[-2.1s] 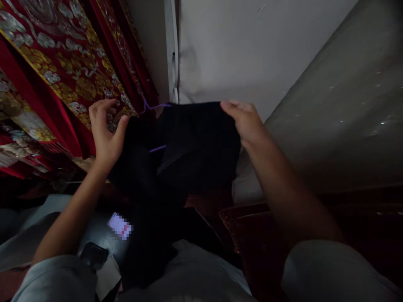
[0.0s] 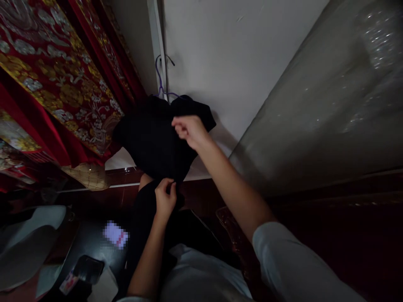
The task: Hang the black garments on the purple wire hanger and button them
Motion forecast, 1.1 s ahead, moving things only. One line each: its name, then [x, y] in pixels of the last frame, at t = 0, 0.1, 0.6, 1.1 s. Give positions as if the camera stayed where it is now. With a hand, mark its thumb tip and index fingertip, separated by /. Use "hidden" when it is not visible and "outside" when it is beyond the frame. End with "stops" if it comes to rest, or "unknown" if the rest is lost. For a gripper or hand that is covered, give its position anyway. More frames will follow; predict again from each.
left hand: [174, 182]/[176, 183] [179, 183]/[181, 184] [183, 108]/[177, 111] [136, 165]/[139, 162]
right hand: [171, 120]/[175, 127] [173, 94]/[175, 106] [173, 111]/[179, 122] [176, 170]/[180, 178]

